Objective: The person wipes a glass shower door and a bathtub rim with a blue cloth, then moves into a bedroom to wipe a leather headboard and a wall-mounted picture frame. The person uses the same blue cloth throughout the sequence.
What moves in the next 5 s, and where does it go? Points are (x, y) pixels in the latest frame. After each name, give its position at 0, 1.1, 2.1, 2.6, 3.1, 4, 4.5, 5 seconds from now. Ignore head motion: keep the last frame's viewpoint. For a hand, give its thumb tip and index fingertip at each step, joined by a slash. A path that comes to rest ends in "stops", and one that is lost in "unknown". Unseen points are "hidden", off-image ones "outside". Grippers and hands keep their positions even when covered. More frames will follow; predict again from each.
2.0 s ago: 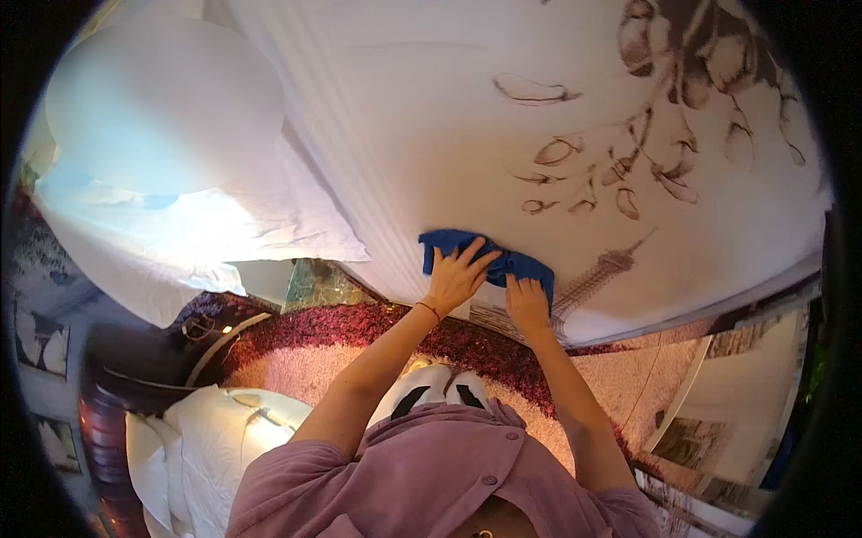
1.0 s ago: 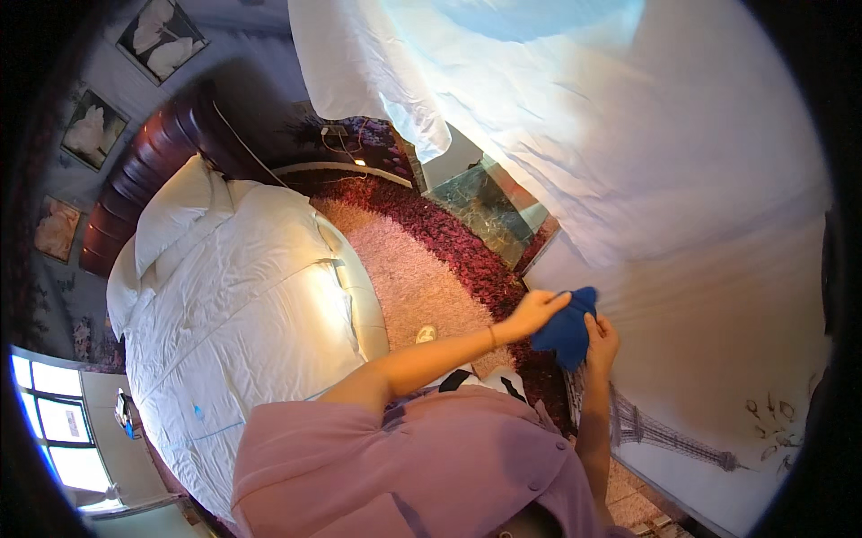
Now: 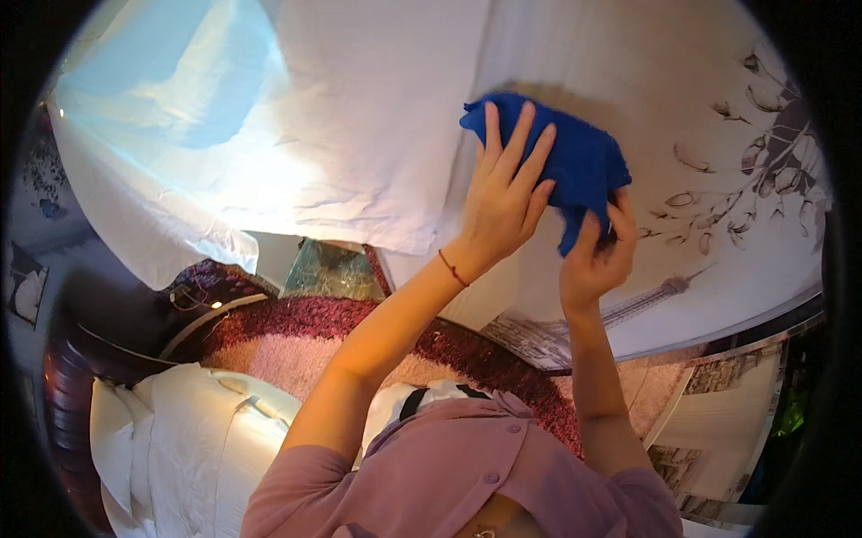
blue cleaning cloth: (555, 156) (515, 228) (507, 257) (532, 205) (497, 174) (657, 13) (724, 42) (751, 78)
left hand: (548, 181)/(551, 146) (516, 233)/(512, 206) (492, 275)/(485, 262) (518, 216)/(511, 178) (463, 180)/(450, 151) (640, 25)/outside unknown
right hand: (581, 206)/(599, 187) (534, 225)/(528, 202) (530, 271)/(523, 248) (552, 205)/(552, 180) (514, 185)/(504, 162) (670, 41)/(679, 3) unknown

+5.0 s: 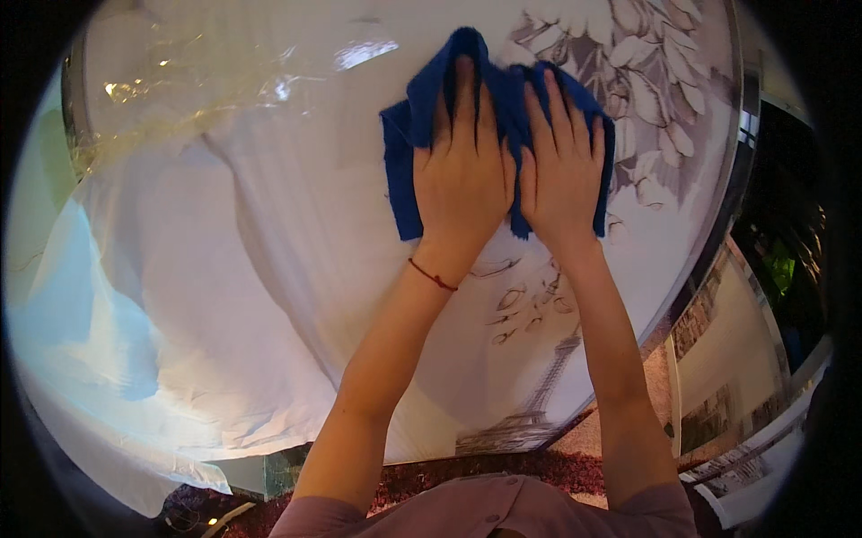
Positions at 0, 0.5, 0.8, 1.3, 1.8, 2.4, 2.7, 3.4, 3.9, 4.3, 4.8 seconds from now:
blue cleaning cloth: (502, 132) (584, 282) (631, 229) (642, 302) (557, 300) (479, 398) (463, 354) (404, 373) (418, 420) (409, 375) (422, 406)
left hand: (500, 141)/(478, 94) (585, 291)/(597, 256) (624, 242)/(629, 201) (630, 320)/(648, 295) (551, 316)/(547, 286) (454, 413)/(446, 409) (445, 367)/(427, 348) (407, 383)/(384, 376) (416, 436)/(404, 428) (406, 385)/(394, 371) (411, 420)/(404, 412)
right hand: (525, 146)/(527, 93) (593, 292)/(610, 269) (641, 239)/(669, 211) (659, 296)/(690, 283) (572, 307)/(613, 282) (491, 401)/(501, 382) (472, 348)/(482, 325) (420, 376)/(408, 356) (443, 423)/(418, 410) (415, 376)/(401, 358) (444, 412)/(435, 394)

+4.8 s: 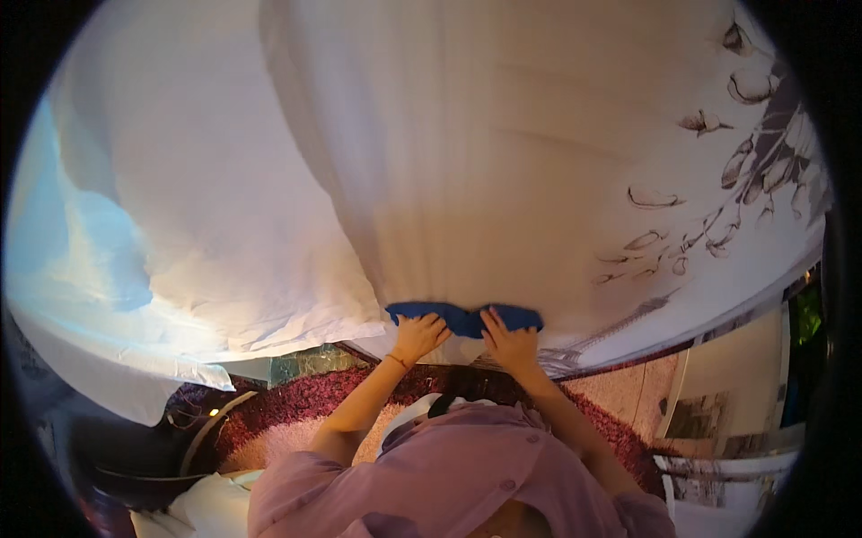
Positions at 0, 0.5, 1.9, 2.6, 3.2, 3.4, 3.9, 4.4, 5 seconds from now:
blue cleaning cloth: (466, 319) (552, 312) (626, 350) (576, 328) (493, 302) (482, 339) (437, 334) (392, 340) (411, 336)
left hand: (448, 331)/(442, 320) (539, 316)/(547, 306) (601, 359)/(615, 343) (587, 341)/(572, 336) (491, 295)/(469, 285) (481, 339)/(460, 331) (446, 327)/(426, 325) (406, 329)/(391, 338) (425, 334)/(422, 330)
right hand: (490, 332)/(487, 309) (557, 318)/(573, 300) (659, 358)/(664, 351) (597, 350)/(596, 339) (532, 315)/(519, 300) (515, 353)/(499, 340) (473, 347)/(453, 335) (418, 352)/(402, 340) (432, 348)/(419, 331)

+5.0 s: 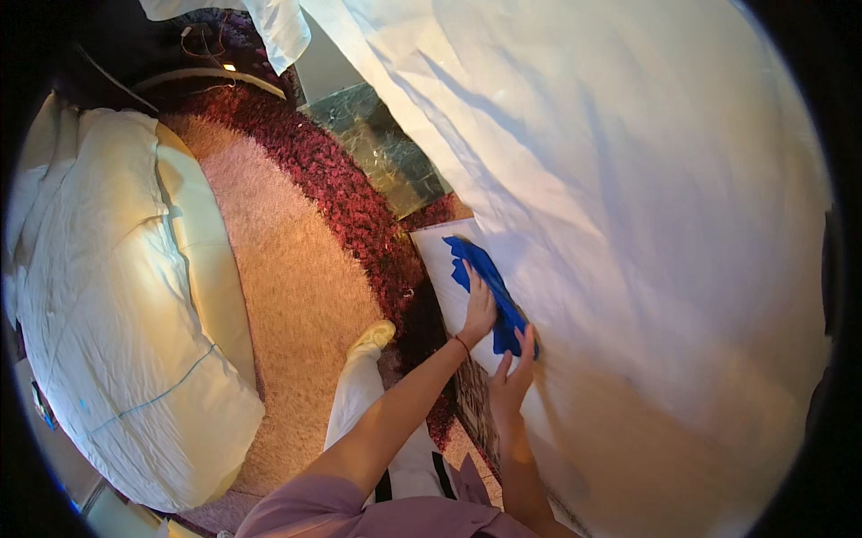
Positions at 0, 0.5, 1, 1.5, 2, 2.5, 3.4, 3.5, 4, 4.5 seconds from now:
blue cleaning cloth: (493, 293) (516, 407) (544, 390) (610, 493) (553, 486) outside outside (575, 534) outside (541, 505)
left hand: (490, 297)/(490, 287) (512, 415)/(506, 413) (560, 397)/(539, 358) (606, 502)/(627, 490) (539, 485)/(554, 470) outside outside (563, 535)/(582, 534) outside (527, 493)/(542, 489)
right hand: (509, 353)/(525, 328) (523, 446)/(532, 432) (538, 444)/(552, 429) (580, 526)/(595, 527) (537, 521)/(555, 516) outside outside outside/(587, 534) outside (531, 522)/(539, 521)

